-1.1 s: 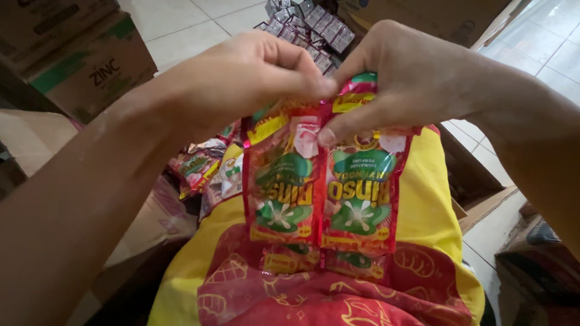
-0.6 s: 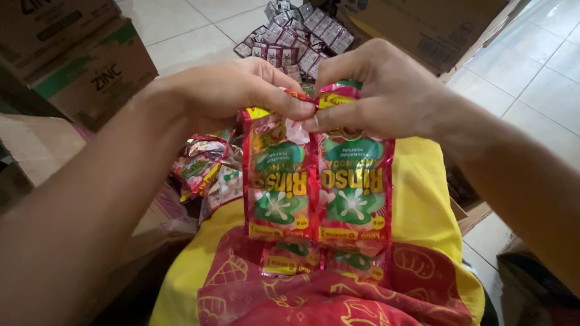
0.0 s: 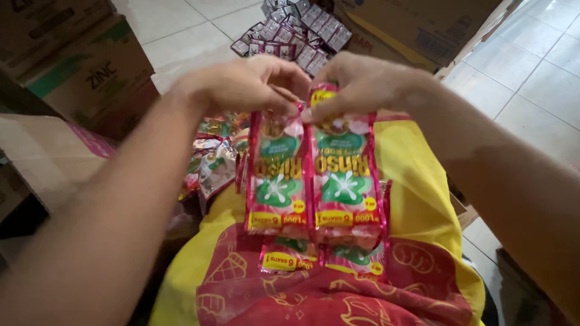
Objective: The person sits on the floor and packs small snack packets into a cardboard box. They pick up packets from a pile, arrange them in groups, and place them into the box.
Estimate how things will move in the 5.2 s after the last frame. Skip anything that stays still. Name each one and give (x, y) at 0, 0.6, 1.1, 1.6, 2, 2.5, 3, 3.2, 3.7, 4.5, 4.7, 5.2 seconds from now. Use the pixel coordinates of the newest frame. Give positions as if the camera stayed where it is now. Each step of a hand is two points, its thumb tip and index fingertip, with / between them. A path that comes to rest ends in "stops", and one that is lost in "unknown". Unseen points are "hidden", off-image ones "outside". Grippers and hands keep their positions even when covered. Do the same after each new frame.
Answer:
pink Rinso sachet strip: (314, 181) (312, 181) (314, 185) (310, 183) (325, 168) (315, 173) (317, 174) (316, 174) (313, 168) (313, 156) (313, 151) (305, 155)
left hand: (299, 117)/(314, 98) (302, 127)/(286, 124) (303, 130)/(312, 132) (272, 92)/(279, 98) (300, 164)/(320, 122) (305, 116)/(304, 111) (309, 94)/(309, 110) (310, 90)/(312, 107) (315, 104)/(312, 109) (314, 116)/(325, 76) (317, 107)/(315, 83) (307, 87)/(308, 95)
right hand: (310, 119)/(324, 117) (305, 144)/(284, 61) (311, 143)/(310, 130) (333, 103)/(351, 112) (343, 41)/(359, 43) (310, 115)/(298, 56) (310, 112)/(329, 104) (311, 109)/(331, 106) (322, 128)/(322, 108) (331, 74)/(349, 69) (326, 57)/(344, 48) (310, 126)/(309, 96)

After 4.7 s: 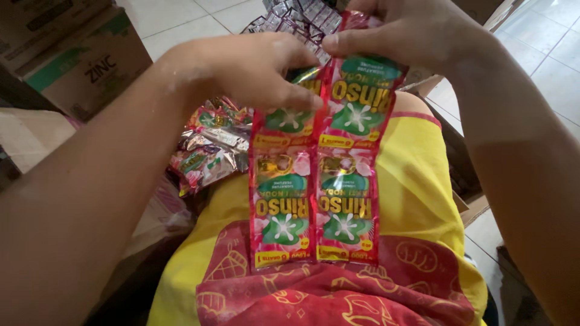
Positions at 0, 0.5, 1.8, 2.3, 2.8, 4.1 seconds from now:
pink Rinso sachet strip: (315, 149) (307, 153) (308, 142) (304, 152) (297, 133) (300, 138)
left hand: (320, 104)/(318, 80) (310, 84)/(311, 92) (307, 119)/(298, 107) (305, 121)/(308, 129) (270, 73)/(288, 82) (330, 125)/(315, 127)
right hand: (329, 54)/(348, 45) (312, 123)/(312, 93) (320, 40)/(313, 14) (316, 136)/(324, 119) (338, 77)/(349, 82) (322, 140)/(322, 121)

